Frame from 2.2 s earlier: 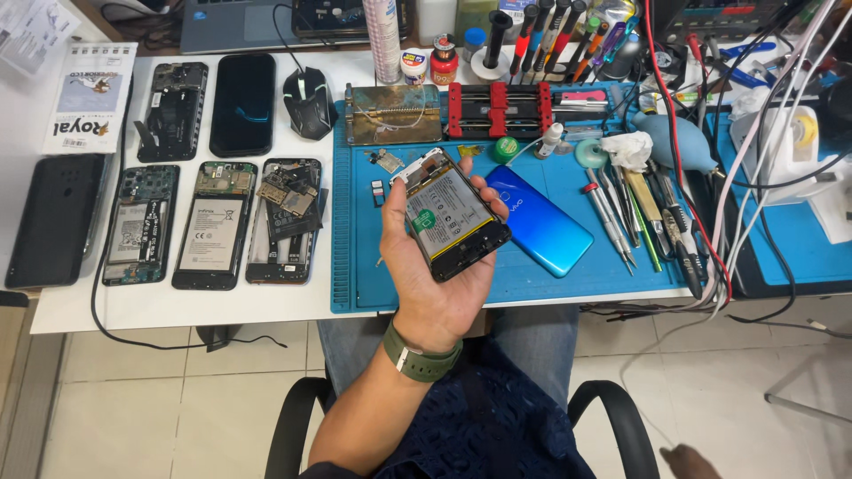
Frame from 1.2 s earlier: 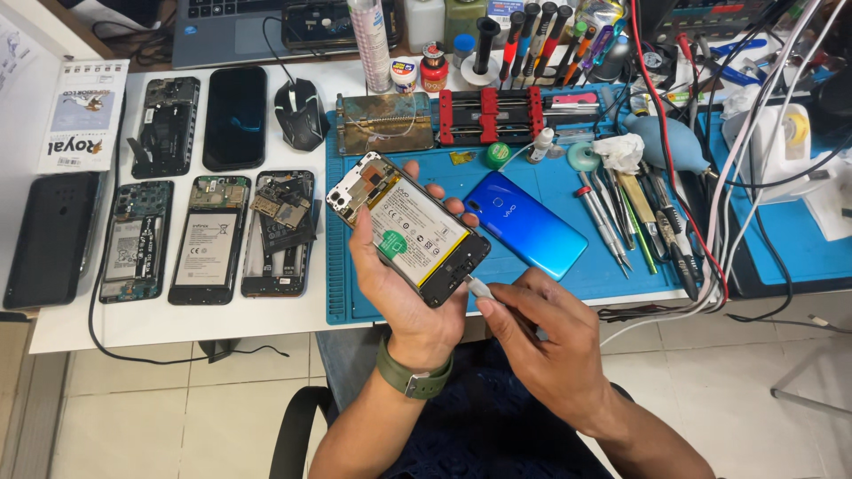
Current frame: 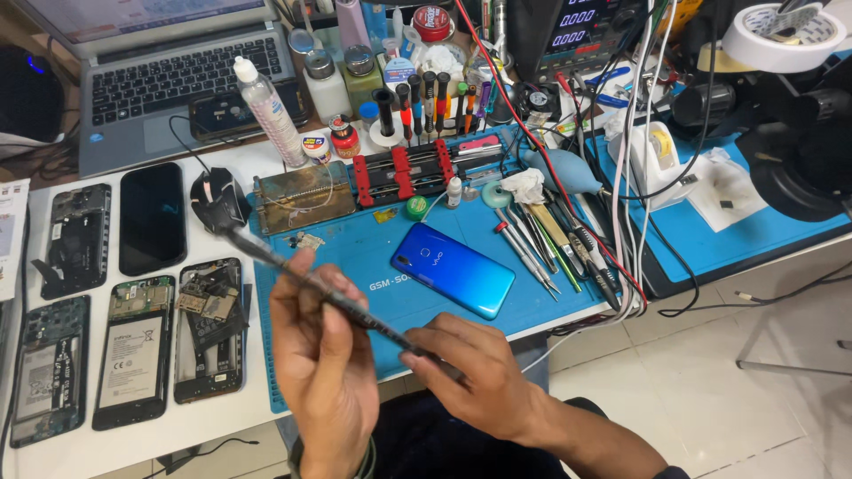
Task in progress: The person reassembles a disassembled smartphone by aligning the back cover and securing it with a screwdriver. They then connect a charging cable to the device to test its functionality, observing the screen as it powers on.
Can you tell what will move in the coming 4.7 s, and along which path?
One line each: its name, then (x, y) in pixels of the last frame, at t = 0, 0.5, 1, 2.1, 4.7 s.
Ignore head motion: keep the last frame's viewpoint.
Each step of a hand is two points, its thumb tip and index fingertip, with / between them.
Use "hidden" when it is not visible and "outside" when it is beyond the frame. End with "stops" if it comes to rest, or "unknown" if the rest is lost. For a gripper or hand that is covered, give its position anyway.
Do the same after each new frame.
vivo smartphone without back cover: (333, 301) (314, 276) (319, 282) (317, 308) (328, 300)
white charging cable: (539, 359) (399, 362) (396, 365) (423, 413) (423, 413)
left hand: (333, 320)/(308, 264) (257, 309)/(347, 252) (265, 306)/(356, 248) (270, 329)/(344, 275) (287, 309)/(352, 275)
right hand: (406, 364)/(409, 348) (388, 372)/(376, 369) (388, 374)/(384, 386) (481, 309)/(469, 315) unknown

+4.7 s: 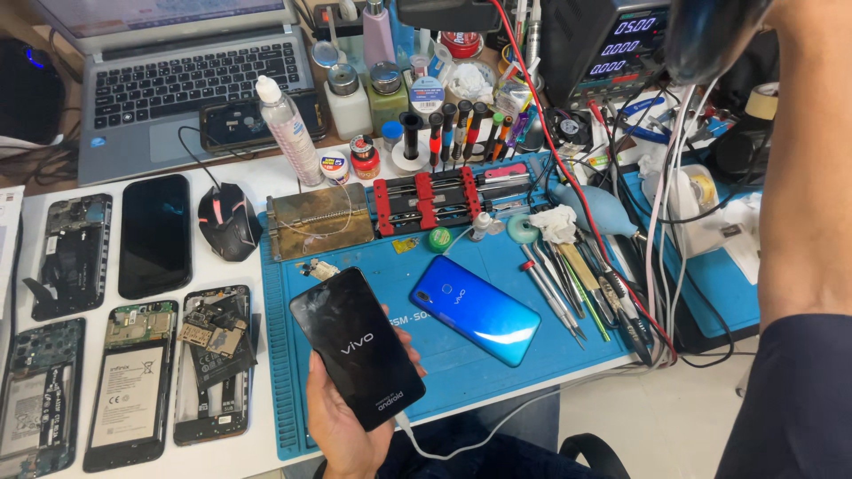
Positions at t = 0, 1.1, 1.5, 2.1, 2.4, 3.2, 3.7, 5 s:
vivo smartphone without back cover: (357, 347) (358, 348) (357, 357) (370, 348) (357, 344) (378, 306) (377, 336) (407, 321)
white charging cable: (446, 456) (446, 456) (446, 456) (446, 456) (446, 456) (449, 421) (447, 440) outside
left hand: (314, 358)/(383, 318) (314, 359)/(382, 317) (315, 367)/(384, 324) (328, 357)/(396, 323) (301, 345)/(392, 317) (318, 322)/(425, 288) (322, 362)/(419, 310) (409, 363)/(382, 312)

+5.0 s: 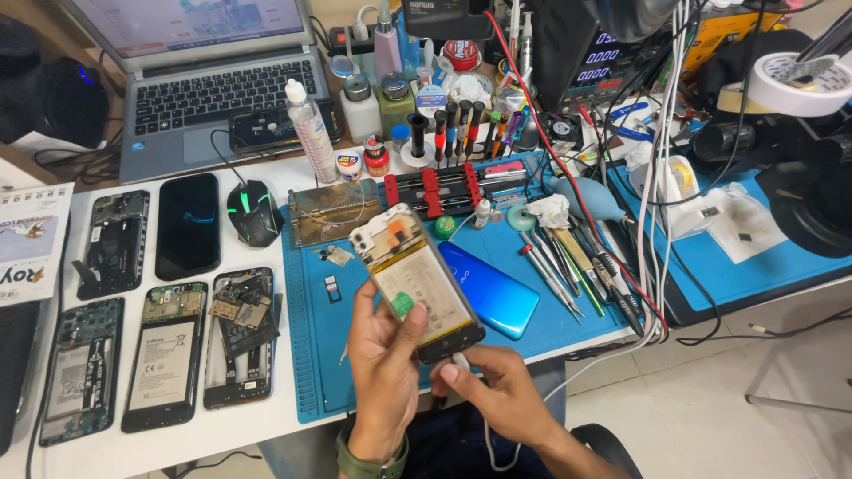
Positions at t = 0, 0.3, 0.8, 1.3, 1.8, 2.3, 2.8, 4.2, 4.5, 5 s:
vivo smartphone without back cover: (417, 282) (410, 289) (389, 302) (342, 287) (393, 294) (352, 282) (378, 273) (442, 348) (449, 339) (458, 343)
white charging cable: (490, 450) (497, 454) (494, 459) (460, 431) (524, 398) (474, 428) stops
left hand: (419, 315)/(394, 277) (418, 327)/(383, 278) (381, 338)/(399, 284) (259, 303)/(372, 263) (301, 302)/(427, 265) (387, 305)/(379, 235) (360, 292)/(413, 245) (424, 346)/(423, 312) (453, 364)/(430, 302) (463, 369)/(428, 307)
right hand: (445, 377)/(436, 392) (450, 389)/(446, 394) (445, 393)/(451, 424) (444, 461)/(470, 463) (427, 472)/(432, 471) unknown

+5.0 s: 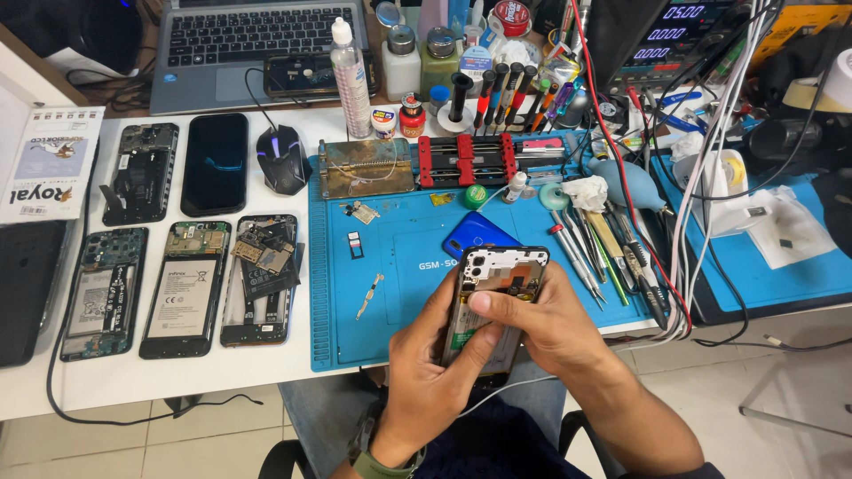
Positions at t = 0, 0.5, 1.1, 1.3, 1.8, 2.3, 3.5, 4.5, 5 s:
vivo smartphone without back cover: (491, 309) (488, 311) (451, 313) (395, 286) (365, 269) (357, 280) (369, 274) (378, 273) (386, 273)
small black cleaning brush: hidden hidden hidden hidden (632, 269) (640, 258) (402, 10) (461, 301) (468, 297)
left hand: (494, 335)/(465, 269) (488, 340)/(458, 275) (453, 326)/(425, 268) (341, 278)/(401, 240) (325, 258)/(372, 227) (321, 269)/(362, 239) (318, 273)/(383, 245) (369, 288)/(377, 233) (379, 290)/(386, 233)
right hand: (475, 305)/(478, 304) (471, 310)/(479, 310) (499, 298)/(481, 263) (600, 263)/(588, 249) (621, 270)/(636, 271) (642, 292)/(667, 293) (472, 56)/(429, 21) (486, 362)/(473, 315) (492, 355)/(479, 311)

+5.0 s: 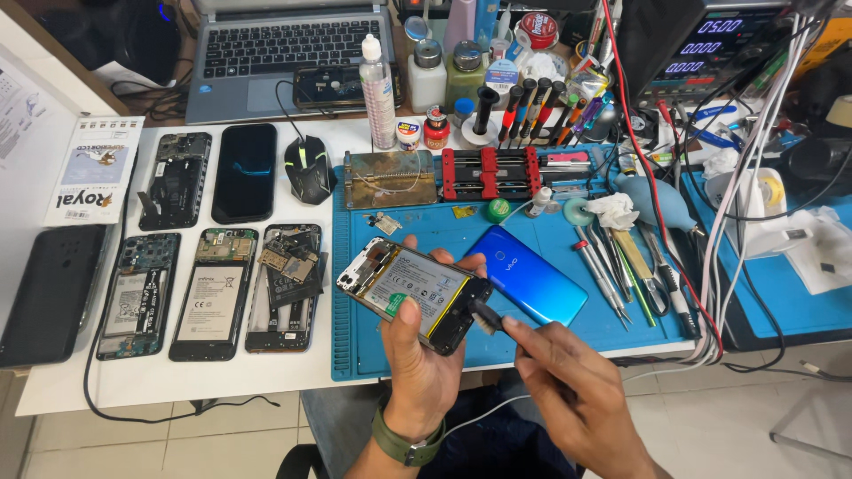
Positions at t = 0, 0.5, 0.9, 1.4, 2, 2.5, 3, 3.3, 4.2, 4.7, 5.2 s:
vivo smartphone without back cover: (414, 294) (429, 296) (423, 298) (420, 298) (395, 309) (367, 304) (371, 305) (379, 294) (436, 301) stops
small black cleaning brush: (495, 321) (514, 337) (489, 326) (493, 337) (444, 45) (421, 49) (421, 26) outside (483, 317) (481, 316) (513, 350)
left hand: (408, 313)/(414, 253) (411, 306)/(432, 255) (410, 308)/(424, 257) (416, 314)/(419, 255) (380, 319)/(394, 268) (350, 320)/(369, 266) (350, 318)/(373, 264) (353, 309)/(387, 261) (403, 305)/(442, 264) stops
right hand: (519, 381)/(507, 335) (525, 375)/(522, 326) (508, 374)/(502, 330) (517, 379)/(500, 338) (445, 71)/(450, 25) (434, 67)/(425, 29) (431, 58)/(425, 19) (433, 47)/(428, 4) (492, 360)/(505, 323) (494, 360)/(503, 326) (518, 390)/(525, 345)

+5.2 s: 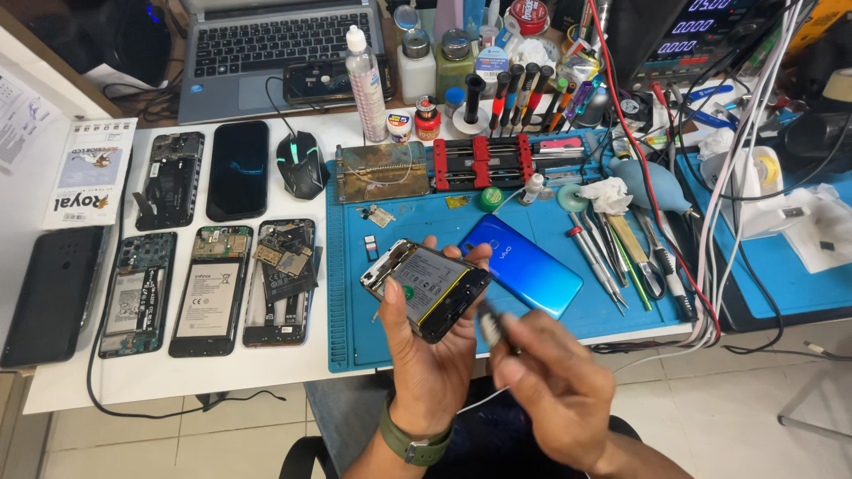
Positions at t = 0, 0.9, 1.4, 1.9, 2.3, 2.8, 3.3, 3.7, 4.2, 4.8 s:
vivo smartphone without back cover: (426, 287) (424, 289) (445, 285) (417, 304) (372, 287) (442, 271) (426, 208) (432, 206) (435, 249) (432, 251)
white charging cable: (485, 400) (485, 400) (485, 400) (485, 400) (485, 400) (485, 400) (546, 386) outside (479, 425) (516, 327)
small black cleaning brush: (498, 333) (422, 463) (621, 196) (663, 257) stops
left hand: (391, 292)/(434, 250) (395, 294)/(428, 252) (430, 282)/(450, 243) (460, 314)/(426, 270) (376, 316)/(398, 233) (390, 253)/(457, 231) (366, 187)/(441, 176) (367, 189)/(448, 175) (370, 239)/(438, 213) (370, 244)/(434, 214)
right hand: (504, 372)/(510, 328) (476, 413)/(481, 411) (613, 247)/(607, 219) (521, 280)/(509, 243) (476, 476)/(481, 460) (417, 444)/(423, 437) (461, 440)/(472, 416) (512, 478)/(471, 467) (506, 414)/(487, 395) (510, 345)/(511, 318)

